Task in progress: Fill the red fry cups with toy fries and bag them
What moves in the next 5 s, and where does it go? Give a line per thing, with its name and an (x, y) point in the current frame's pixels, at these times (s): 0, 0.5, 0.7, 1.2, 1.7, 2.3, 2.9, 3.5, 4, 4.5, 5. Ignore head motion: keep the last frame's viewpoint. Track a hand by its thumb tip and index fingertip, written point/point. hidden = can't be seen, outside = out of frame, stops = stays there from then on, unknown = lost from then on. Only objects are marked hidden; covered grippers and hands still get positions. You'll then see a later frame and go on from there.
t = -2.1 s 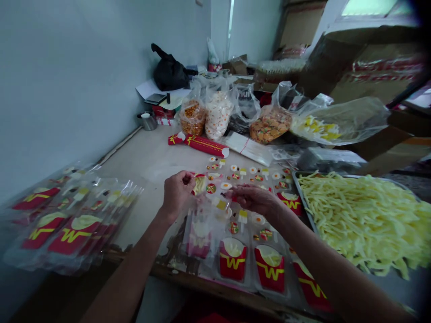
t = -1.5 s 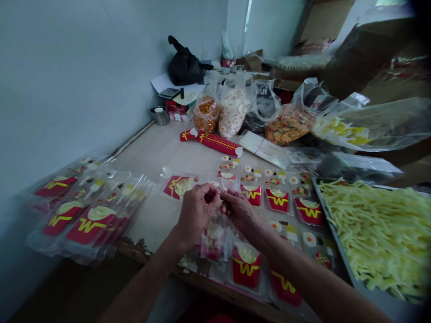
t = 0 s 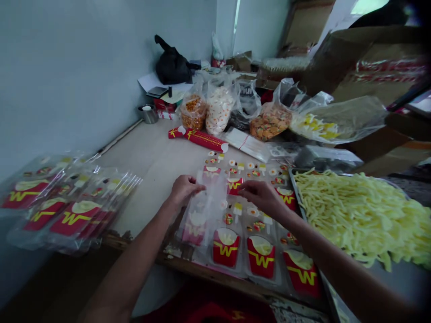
clear toy food tray with red fry cup: (212, 169) (212, 169) (212, 169) (200, 170) (218, 162) (219, 157) (214, 159) (207, 168) (209, 177) (216, 181) (218, 193)
clear plastic sleeve bag: (204, 206) (160, 191) (162, 192) (163, 190) (159, 195) (161, 203) (164, 208) (169, 210) (168, 206) (169, 202) (177, 216)
left hand: (208, 187)/(198, 187) (170, 172)/(167, 170) (165, 174)/(166, 173) (172, 167)/(165, 170) (173, 171)/(169, 173) (178, 173)/(173, 174) (182, 179)/(176, 181) (190, 183)/(181, 171) (190, 180)/(188, 178) (198, 182)/(207, 171) (200, 176)/(201, 166)
right hand: (239, 192)/(239, 191) (226, 176)/(214, 166) (222, 176)/(199, 167) (210, 182)/(186, 168) (218, 177)/(204, 151) (218, 172)/(209, 144) (213, 174)/(205, 144) (206, 181)/(201, 155) (211, 190)/(197, 168) (218, 191)/(199, 170) (212, 210)/(209, 180)

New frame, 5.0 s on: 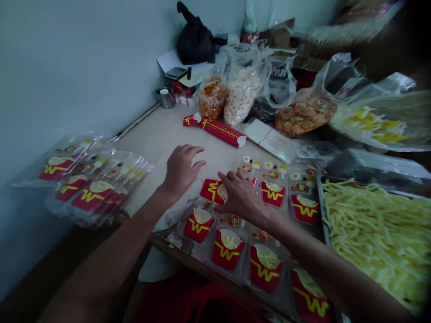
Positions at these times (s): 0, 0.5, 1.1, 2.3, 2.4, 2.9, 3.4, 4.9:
clear toy food tray with red fry cup: (226, 194) (225, 199) (221, 201) (219, 201) (222, 197) (232, 190) (239, 179) (227, 203)
clear plastic sleeve bag: (181, 209) (171, 211) (167, 206) (163, 207) (157, 211) (146, 218) (157, 217) (169, 205)
left hand: (208, 172)/(211, 161) (191, 199)/(190, 186) (193, 183)/(189, 185) (186, 187)/(182, 186) (184, 194)/(185, 189) (173, 191)/(171, 192) (187, 196)/(181, 192) (205, 191)/(207, 188)
right hand: (218, 209)/(218, 176) (214, 214)/(215, 182) (214, 216)/(214, 181) (213, 214)/(205, 182) (215, 209)/(209, 178) (225, 201)/(222, 169) (228, 188)/(230, 153) (220, 217)/(215, 184)

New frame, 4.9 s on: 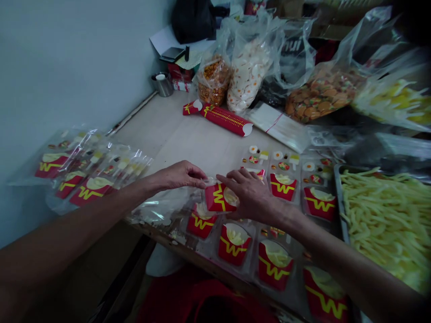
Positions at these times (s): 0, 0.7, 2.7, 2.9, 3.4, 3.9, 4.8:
clear toy food tray with red fry cup: (232, 197) (231, 194) hidden (67, 172) stops
clear toy food tray with red fry cup: (203, 216) (203, 216) (203, 216) (203, 216) (203, 216) (203, 194) (241, 145)
clear plastic sleeve bag: (170, 202) (200, 182) hidden (67, 172) stops
clear plastic sleeve bag: hidden hidden (148, 199) (148, 199) (170, 182) (158, 177) (190, 195)
left hand: (207, 186)/(210, 182) (214, 189)/(220, 175) unknown
right hand: (224, 214)/(218, 178) (239, 220)/(251, 193) (173, 150)/(180, 146) (222, 152)/(225, 150) (224, 205)/(192, 194) (220, 197)/(187, 182) (246, 155)/(238, 124)

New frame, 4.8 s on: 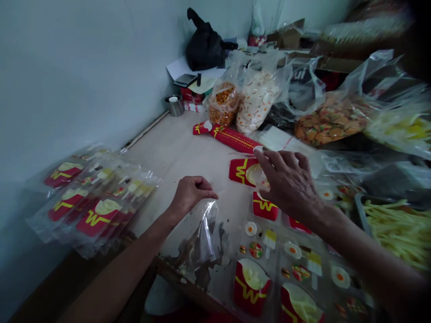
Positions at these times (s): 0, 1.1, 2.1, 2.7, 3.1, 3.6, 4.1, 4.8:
clear toy food tray with red fry cup: (259, 175) (243, 196) (239, 227) (244, 226) (227, 214) (193, 229) (153, 217) (109, 204)
clear plastic sleeve bag: (205, 229) (184, 218) (202, 212) (217, 215) (222, 216) (183, 233) (145, 220) (108, 207)
left hand: (219, 195)/(210, 192) (214, 190)/(213, 184) (217, 220)/(226, 206) (229, 215)/(230, 216) (226, 215)/(230, 214) (222, 256)/(224, 230) unknown
right hand: (263, 183)/(255, 153) (254, 207)/(232, 181) (239, 254)/(250, 215) (249, 252)/(263, 218) (258, 238)/(255, 221) (229, 223)/(234, 227) (116, 183)/(123, 173) (185, 206)/(178, 196)

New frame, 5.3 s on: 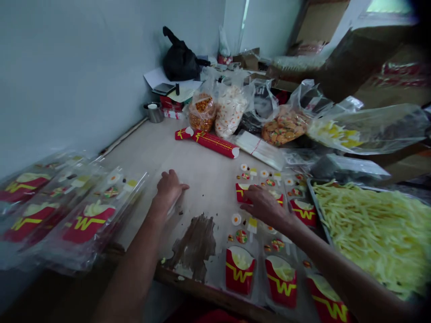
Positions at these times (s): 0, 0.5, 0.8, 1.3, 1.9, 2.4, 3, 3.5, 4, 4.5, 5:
clear toy food tray with red fry cup: (246, 184) (231, 189) (229, 183) (247, 171) (249, 167) (242, 175) (240, 199) (234, 190) (223, 181) stops
clear plastic sleeve bag: (168, 205) (172, 204) (186, 202) (194, 210) (201, 224) (201, 234) (189, 234) (188, 196) (187, 168) (192, 174) (198, 171)
left hand: (187, 185)/(176, 177) (184, 178)/(182, 180) (187, 176)/(183, 180) (197, 183)/(193, 186) (213, 191)/(205, 192) (219, 201)/(211, 195) (213, 201)/(208, 195) (222, 183)/(227, 179) (210, 181)/(211, 173) (212, 176)/(212, 175) (215, 173)/(214, 174)
right hand: (243, 202)/(244, 202) (242, 196)/(214, 182) (233, 195)/(212, 173) (242, 183)/(232, 154) (240, 178)/(235, 145) (238, 183)/(229, 155) (242, 211)/(220, 188) (232, 203)/(219, 175) (230, 199)/(235, 181) stops

